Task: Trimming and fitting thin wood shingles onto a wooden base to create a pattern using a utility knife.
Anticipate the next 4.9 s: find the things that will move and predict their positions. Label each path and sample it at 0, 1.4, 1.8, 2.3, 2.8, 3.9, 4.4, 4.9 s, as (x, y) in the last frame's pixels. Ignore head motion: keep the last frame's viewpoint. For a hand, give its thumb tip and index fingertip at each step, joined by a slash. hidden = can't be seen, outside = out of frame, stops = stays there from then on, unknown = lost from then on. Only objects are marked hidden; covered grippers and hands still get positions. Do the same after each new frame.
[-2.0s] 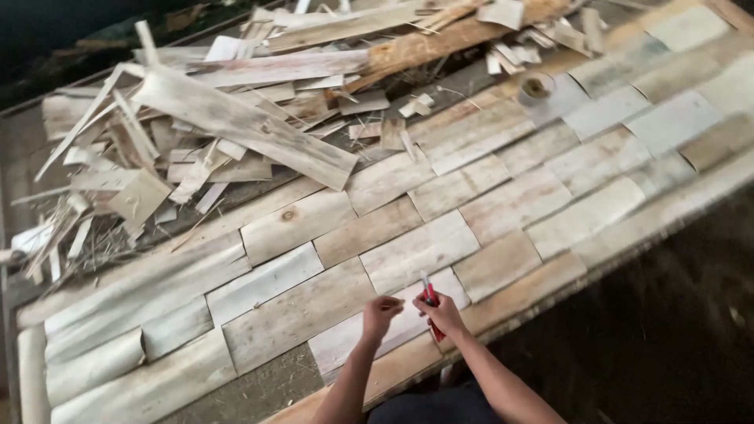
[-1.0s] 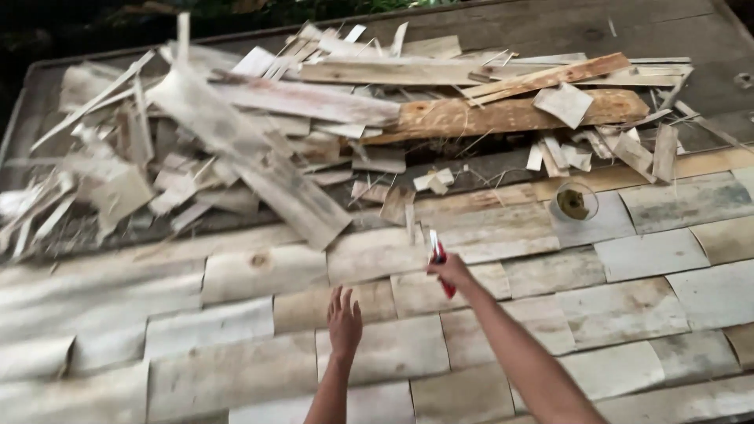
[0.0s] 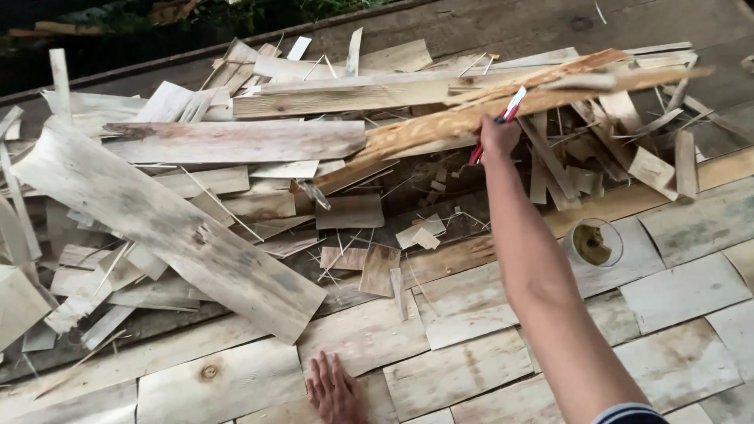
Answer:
red utility knife: (497, 126) (461, 156) (479, 169) (518, 127) (524, 81) (567, 191) (557, 217) (552, 226)
orange-brown speckled veneer strip: (518, 104) (497, 93) (529, 121) stops
long grey-stained veneer sheet: (174, 226) (174, 226) (174, 226) (174, 226) (174, 226) (194, 220) (223, 199) (208, 161)
long pale veneer sheet: hidden hidden (456, 158) (498, 123) (480, 98) (512, 177) (501, 197) (490, 205)
left hand: (340, 371)/(335, 355) (346, 367)/(337, 346) (347, 370)/(336, 348) (350, 370)/(337, 347) (352, 371)/(339, 347) (297, 260)/(277, 249) (300, 258)/(283, 273) (284, 181)/(283, 180)
right hand: (485, 120)/(488, 124) (450, 147)/(461, 146) (465, 159)/(470, 165) (495, 130)/(505, 121) (506, 76)/(516, 74) (557, 193)/(586, 180) (538, 205)/(563, 206) (538, 219)/(564, 220)

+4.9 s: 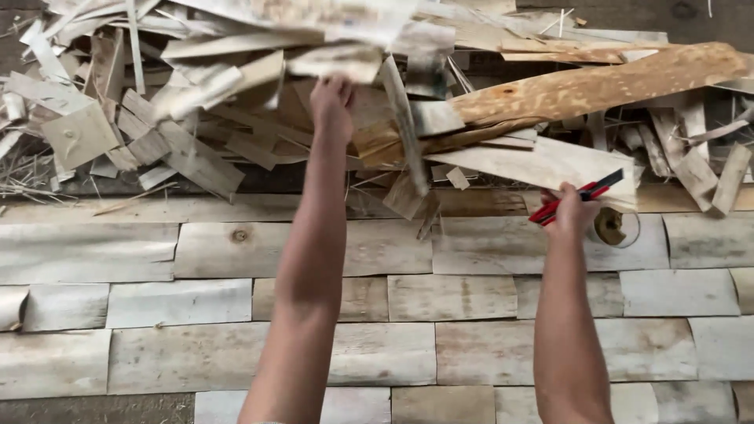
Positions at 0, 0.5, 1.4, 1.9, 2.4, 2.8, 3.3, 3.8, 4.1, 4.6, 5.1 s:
red utility knife: (576, 197) (578, 205) (587, 229) (613, 192) (593, 180) (576, 191) (584, 202) (585, 220) (531, 202) (469, 154) (427, 227)
long grey-stained veneer sheet: (312, 14) (315, 42) stops
long pale veneer sheet: (524, 164) (517, 168) (490, 183) (407, 123) (362, 92) (345, 86) (387, 64) (376, 86) (342, 85) (303, 59) (296, 64)
left hand: (345, 83)/(343, 82) (368, 155)/(362, 153) (359, 157)/(362, 156) (365, 104)/(343, 106) (349, 74)/(341, 82) (337, 68)/(330, 75) (333, 61)/(324, 65) (290, 104)/(270, 96) (246, 130)/(248, 122) (205, 176)/(203, 176) (174, 137)/(178, 139)
right hand: (565, 185)/(589, 195) (565, 188)/(594, 200) (571, 217)/(593, 223) (600, 180)/(606, 181) (580, 168)/(583, 168) (565, 176)/(567, 178) (572, 185)/(576, 178) (572, 197)/(578, 199) (526, 184)/(531, 188) (460, 132)/(454, 140) (414, 209)/(412, 207)

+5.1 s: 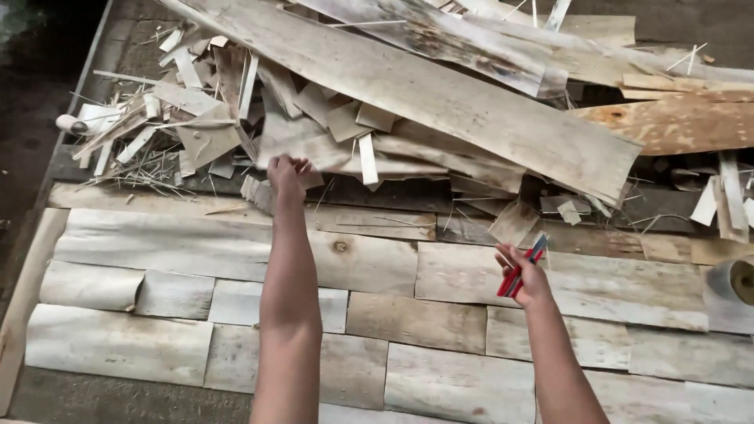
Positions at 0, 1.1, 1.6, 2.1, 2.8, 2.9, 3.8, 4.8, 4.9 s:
red utility knife: (523, 266) (507, 281) (503, 300) (497, 352) outside outside outside outside outside
rectangular pale wood shingle: (330, 151) (261, 97) (168, 148) (358, 311) (407, 367) (395, 380) (324, 420) (242, 368) (240, 365)
left hand: (288, 155)/(289, 157) (237, 92)/(222, 93) (93, 182)/(83, 185) (266, 323)/(267, 311) outside outside outside outside/(234, 407) outside/(229, 408)
right hand: (511, 246)/(506, 243) (492, 265)/(486, 258) (484, 287)/(482, 277) (472, 339)/(485, 340) outside outside outside outside outside

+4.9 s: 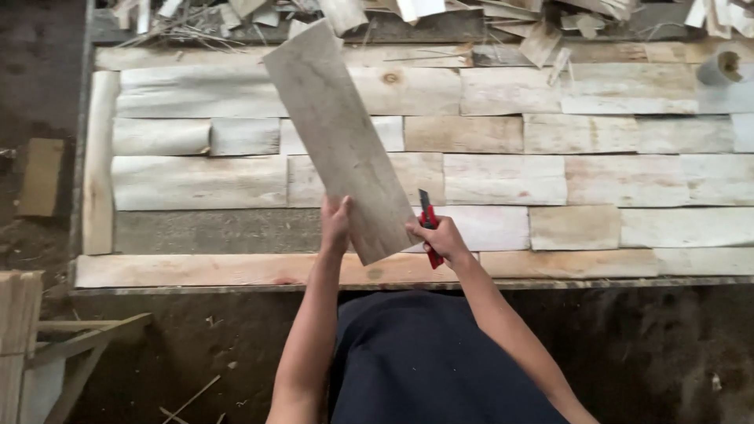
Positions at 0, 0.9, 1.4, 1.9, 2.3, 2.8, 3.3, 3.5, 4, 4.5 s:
red utility knife: (430, 228) (432, 205) (446, 202) (433, 215) (406, 212) (344, 194) (309, 149) (314, 142) (329, 142) (329, 144)
rectangular pale wood shingle: (344, 141) (347, 171) (372, 113) (368, 198) (345, 184) (289, 176) (284, 165) (283, 149) (293, 153) (295, 153)
left hand: (348, 196)/(338, 183) (312, 199)/(302, 176) (339, 161)/(327, 155) (369, 197)/(325, 187) (344, 189)/(304, 177) (285, 177)/(255, 160) (281, 165)/(257, 157) (281, 159)/(257, 144) (283, 162)/(263, 146) (300, 157)/(294, 127)
right hand: (408, 228)/(417, 230) (411, 209)/(412, 202) (421, 206)/(420, 186) (405, 228)/(417, 224) (375, 216)/(399, 222) (313, 196)/(337, 201) (292, 164)/(311, 166) (296, 156)/(316, 159) (314, 153)/(324, 151) (320, 157)/(325, 150)

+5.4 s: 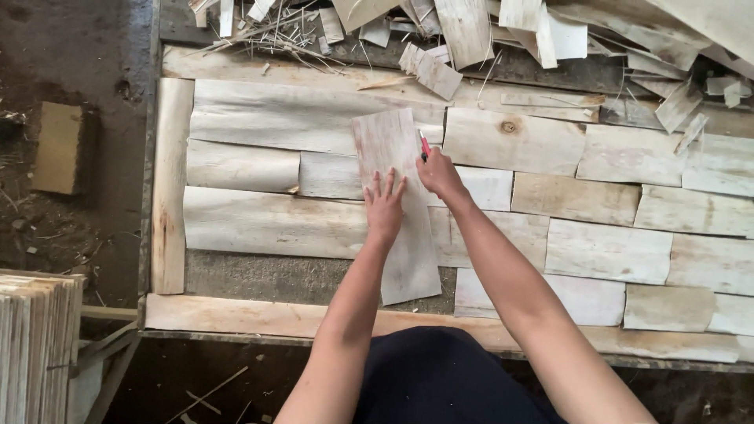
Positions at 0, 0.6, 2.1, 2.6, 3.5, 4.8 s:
red utility knife: (425, 148) (405, 120) (407, 136) (409, 149) (413, 173) (420, 224)
left hand: (401, 215)/(405, 179) (400, 213)/(404, 176) (400, 213)/(403, 177) (401, 214)/(402, 181) (401, 215)/(403, 179) (400, 217)/(405, 197)
right hand: (418, 158)/(429, 161) (402, 130)/(412, 136) (404, 150)/(410, 157) (406, 162)/(412, 168) (409, 185)/(418, 189) (417, 237)/(422, 242)

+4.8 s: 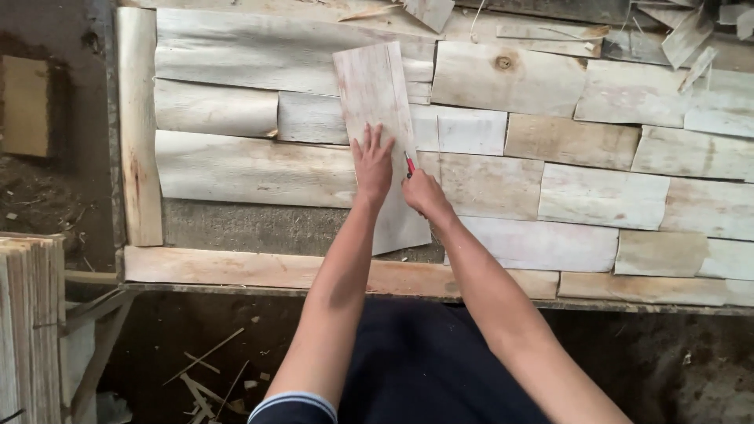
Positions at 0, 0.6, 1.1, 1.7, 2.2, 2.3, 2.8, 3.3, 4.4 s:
red utility knife: (410, 166) (411, 173) (414, 194) (415, 200) (419, 222) (420, 225) (423, 248) (427, 262) (460, 210)
narrow wood offcut strip: hidden hidden hidden hidden hidden hidden (416, 159) (416, 159) (433, 129)
left hand: (390, 162)/(395, 140) (396, 178)/(395, 142) (396, 179)/(396, 145) (399, 199)/(399, 165) (400, 198)/(399, 164) (400, 197)/(399, 163) (392, 196)/(401, 162) (400, 197)/(402, 163) (392, 216)/(365, 204)
right hand: (406, 179)/(412, 187) (408, 186)/(412, 193) (409, 207)/(418, 211) (409, 212)/(418, 216) (412, 236)/(420, 238) (412, 241)/(420, 243) (415, 261)/(424, 262) (421, 272)/(427, 273) (443, 219)/(454, 222)

